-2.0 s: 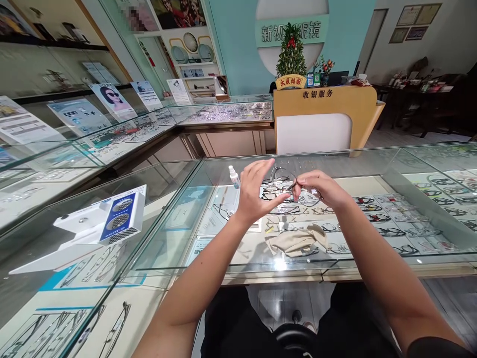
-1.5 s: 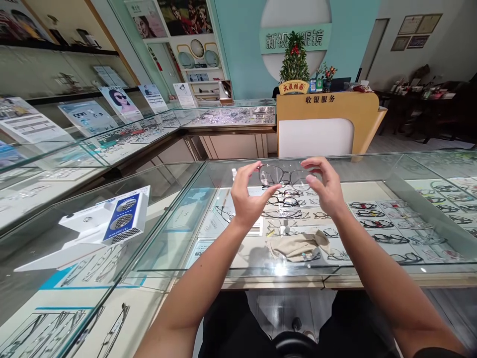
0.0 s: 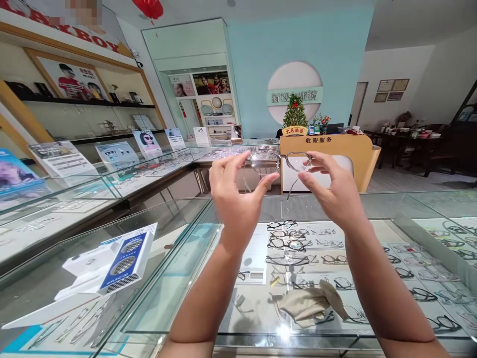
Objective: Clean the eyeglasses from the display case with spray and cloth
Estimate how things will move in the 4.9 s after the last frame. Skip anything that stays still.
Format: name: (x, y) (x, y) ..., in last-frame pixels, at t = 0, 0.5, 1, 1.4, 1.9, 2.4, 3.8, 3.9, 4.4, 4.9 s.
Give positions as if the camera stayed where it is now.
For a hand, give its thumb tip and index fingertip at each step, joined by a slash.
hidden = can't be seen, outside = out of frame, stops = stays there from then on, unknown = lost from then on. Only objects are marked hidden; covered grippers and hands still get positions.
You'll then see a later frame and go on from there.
thin-rimmed eyeglasses: (280, 162) (279, 154) (283, 156) (285, 157) (285, 158) (286, 160) (286, 164) (286, 164) (296, 185) (292, 201)
left hand: (277, 172)/(254, 154) (274, 171)/(250, 151) (273, 172)/(249, 151) (275, 173)/(250, 150) (275, 172)/(252, 150) (280, 176)/(255, 153) (277, 176)/(259, 154) (277, 176)/(259, 153) (294, 196)/(283, 162) (290, 198)/(280, 190)
right hand: (298, 174)/(304, 155) (298, 171)/(313, 147) (300, 173)/(317, 150) (302, 174)/(318, 153) (303, 174)/(317, 152) (303, 175)/(312, 153) (320, 163)/(312, 158) (322, 163)/(315, 157) (298, 185)/(300, 188) (292, 200)/(295, 201)

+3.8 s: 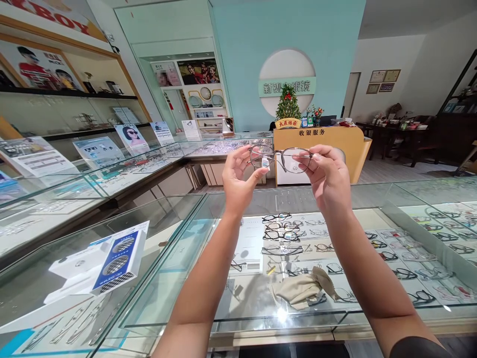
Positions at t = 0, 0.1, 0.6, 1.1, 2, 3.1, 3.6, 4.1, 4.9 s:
thin-rimmed eyeglasses: (277, 158) (277, 158) (287, 180) (284, 197) (289, 250) (286, 262) stops
black-framed eyeglasses: (277, 217) (277, 217) (277, 217) (277, 217) (277, 217) (277, 217) (286, 220) (285, 195) (286, 175)
left hand: (269, 170)/(250, 148) (269, 170)/(251, 147) (286, 190)/(275, 156) (283, 191)/(273, 184) (281, 255)/(281, 255) (282, 235)/(282, 235) (285, 225)/(284, 228) (285, 198)/(282, 201) (284, 173)/(283, 180)
right hand: (311, 156)/(304, 151) (314, 156)/(306, 150) (290, 178)/(292, 182) (285, 193)/(288, 194) (311, 205)/(319, 215) (305, 210)/(311, 221) (310, 206)/(312, 218) (311, 182)/(309, 194) (297, 182)/(312, 172)

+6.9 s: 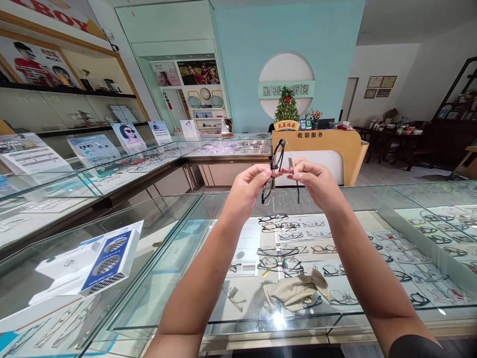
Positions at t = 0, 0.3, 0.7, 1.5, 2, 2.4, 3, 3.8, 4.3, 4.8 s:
black-framed eyeglasses: (274, 171) (271, 171) (273, 172) (274, 173) (274, 174) (277, 176) (266, 170) (274, 176) (282, 175) (302, 165)
left hand: (274, 171)/(272, 175) (271, 170)/(268, 174) (274, 172)/(268, 178) (275, 171)/(271, 176) (277, 172)/(272, 177) (279, 174)/(274, 180) (267, 165)/(265, 174) (277, 174)/(271, 181) (282, 178)/(280, 183) (286, 178)/(282, 172)
right hand: (292, 175)/(296, 182) (291, 170)/(295, 173) (295, 171)/(299, 169) (286, 174)/(296, 172) (279, 180)/(290, 176) (276, 180)/(289, 177) (269, 211)/(282, 182) (274, 195)/(285, 184) (271, 199)/(270, 188) (305, 154)/(296, 175)

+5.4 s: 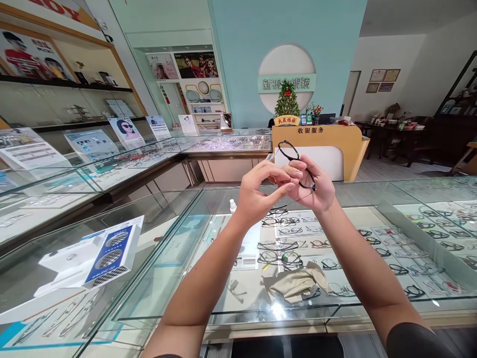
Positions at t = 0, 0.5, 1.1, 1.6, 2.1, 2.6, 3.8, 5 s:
black-framed eyeglasses: (297, 165) (296, 166) (298, 164) (298, 165) (296, 165) (288, 182) (274, 218) (284, 208)
small white spray bottle: (233, 207) (233, 207) (233, 207) (233, 207) (233, 207) (234, 210) (259, 215) (240, 200)
left hand: (296, 184)/(291, 184) (293, 187)/(289, 188) (292, 186)/(295, 187) (286, 185)/(290, 187) (265, 177)/(263, 180) (241, 213)/(233, 206) (262, 206)/(261, 220) (245, 205)/(244, 203)
right hand: (300, 154)/(300, 173) (298, 154)/(299, 172) (301, 154)/(299, 173) (298, 155)/(302, 171) (298, 155)/(289, 178) (283, 182)/(278, 195) (274, 217)/(267, 228) (286, 204)/(278, 211)

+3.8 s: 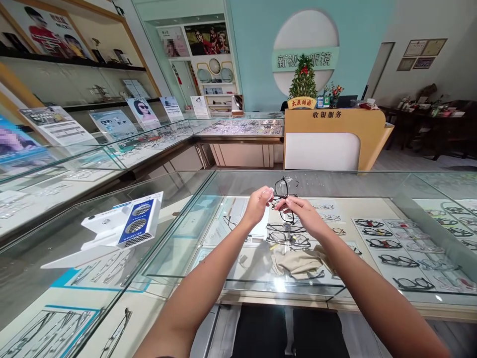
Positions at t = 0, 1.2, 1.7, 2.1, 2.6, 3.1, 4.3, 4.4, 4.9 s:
black-framed eyeglasses: (284, 200) (295, 191) (295, 190) (302, 186) (314, 177) (313, 178) (287, 204) (286, 204) (283, 205)
small white spray bottle: (269, 196) (251, 182) (248, 191) stops
beige cleaning cloth: (300, 263) (300, 263) (300, 263) (300, 263) (323, 261) (306, 249) (270, 210) (272, 211) (275, 206)
left hand: (273, 188)/(270, 201) (255, 187)/(253, 185) (251, 199)/(250, 194) (252, 199)/(244, 185) (328, 278)/(325, 274) (309, 234)/(305, 224) (280, 191)/(270, 191) (284, 194)/(274, 191) (284, 195)/(279, 201)
right hand: (285, 199)/(277, 210) (297, 187)/(288, 194) (298, 186)/(290, 193) (306, 182)/(297, 187) (317, 174)/(309, 178) (316, 175)/(308, 179) (289, 200)/(280, 214) (288, 201)/(280, 215) (284, 203)/(276, 215)

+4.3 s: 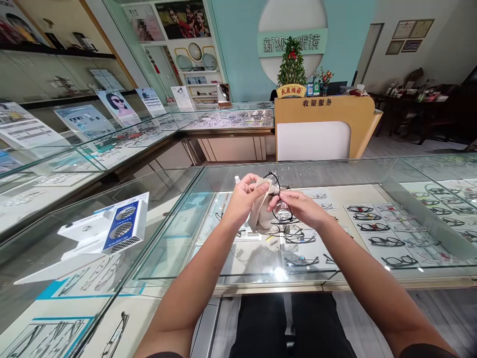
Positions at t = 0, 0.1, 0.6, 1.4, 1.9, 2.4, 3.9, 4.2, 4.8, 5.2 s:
black-framed eyeglasses: (277, 197) (276, 197) (273, 199) (278, 145) (276, 148) (275, 152) (286, 146) (282, 149) (281, 141) (295, 123)
beige cleaning cloth: (260, 205) (261, 206) (264, 201) (268, 153) (262, 153) (262, 153) (274, 150) (271, 153) (275, 156) (275, 162)
left hand: (270, 185)/(260, 185) (274, 187)/(264, 185) (273, 188)/(270, 194) (287, 125)/(275, 137) (279, 134)/(270, 138) (282, 140)/(271, 144) (288, 136)/(279, 148) (279, 128)/(273, 145) (270, 121)/(272, 148) (272, 127)/(283, 148)
right hand: (279, 193)/(271, 208) (278, 194)/(271, 209) (274, 196)/(267, 209) (278, 138)/(271, 161) (276, 143)/(271, 164) (275, 151)/(269, 171) (284, 142)/(282, 167) (278, 147)/(275, 175) (284, 135)/(273, 156) (301, 115)/(287, 135)

